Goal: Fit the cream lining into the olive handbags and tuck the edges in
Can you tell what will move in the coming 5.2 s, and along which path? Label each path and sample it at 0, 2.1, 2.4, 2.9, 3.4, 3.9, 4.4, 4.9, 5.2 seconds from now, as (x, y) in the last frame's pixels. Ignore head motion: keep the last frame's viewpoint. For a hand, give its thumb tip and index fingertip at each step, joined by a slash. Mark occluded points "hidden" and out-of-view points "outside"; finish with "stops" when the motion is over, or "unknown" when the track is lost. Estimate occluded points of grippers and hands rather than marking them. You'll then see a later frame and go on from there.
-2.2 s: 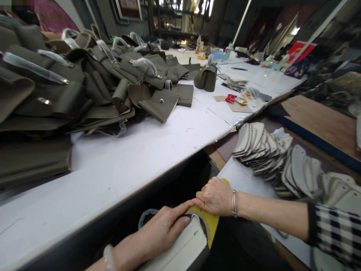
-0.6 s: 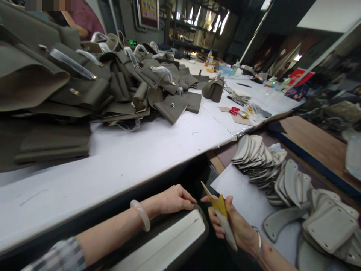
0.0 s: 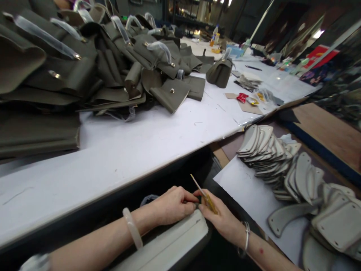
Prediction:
yellow curved scraper with white handle: (209, 202) (90, 252) (89, 254) (93, 253) (96, 253) (113, 253) (117, 226) (97, 247) (99, 261)
olive handbag with cream lining: (164, 245) (153, 249) (134, 268) (128, 270) (133, 269) outside (144, 264) (134, 270) (138, 270)
left hand: (193, 206)/(200, 214) outside/(94, 249) outside outside outside/(94, 270) outside outside/(99, 259) outside/(99, 265) outside
right hand: (198, 204)/(196, 197) outside/(87, 254) outside/(86, 255) outside/(89, 257) outside/(93, 256) outside/(108, 257) (96, 238)/(119, 229) outside/(84, 268) outside

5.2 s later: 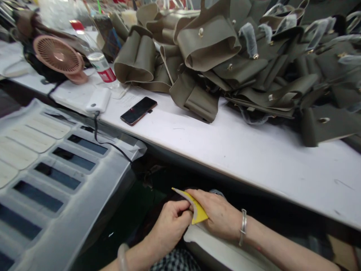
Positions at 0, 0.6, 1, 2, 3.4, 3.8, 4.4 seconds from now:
yellow curved scraper with white handle: (199, 208) (210, 204) (206, 206) outside hidden (186, 262) (192, 265)
olive handbag with cream lining: (231, 254) (236, 258) (230, 249) hidden hidden (235, 252) (244, 257)
left hand: (191, 216)/(197, 224) (195, 222)/(205, 206) (196, 220)/(206, 210) unknown
right hand: (194, 216)/(184, 199) (201, 215)/(190, 201) (202, 216)/(189, 205) outside unknown

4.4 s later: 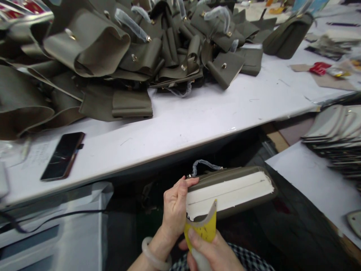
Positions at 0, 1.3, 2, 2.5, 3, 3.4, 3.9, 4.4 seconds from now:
yellow curved scraper with white handle: (201, 238) (227, 241) (240, 227) (243, 230) (245, 232) (242, 244) (242, 232) (215, 191)
olive handbag with cream lining: (227, 195) (229, 202) hidden hidden hidden (228, 201) (228, 197) (227, 204)
left hand: (183, 180)/(198, 182) (173, 194)/(185, 181) unknown
right hand: (191, 226)/(181, 249) (215, 224)/(203, 239) (238, 219)/(221, 238) unknown

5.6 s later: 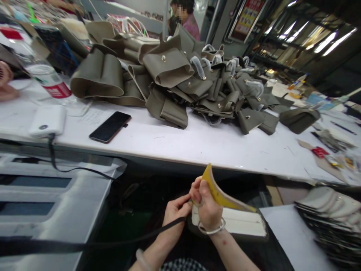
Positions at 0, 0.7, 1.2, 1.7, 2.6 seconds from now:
yellow curved scraper with white handle: (214, 193) (216, 190) (221, 193) (235, 188) (204, 200)
left hand: (193, 202)/(197, 203) (192, 203)/(197, 195) (191, 206)/(196, 194) (189, 215)/(192, 194) (189, 219)/(196, 205)
right hand: (202, 179)/(195, 189) (208, 179)/(201, 188) (210, 181)/(201, 190) (214, 177)/(203, 187) (194, 191)/(192, 203)

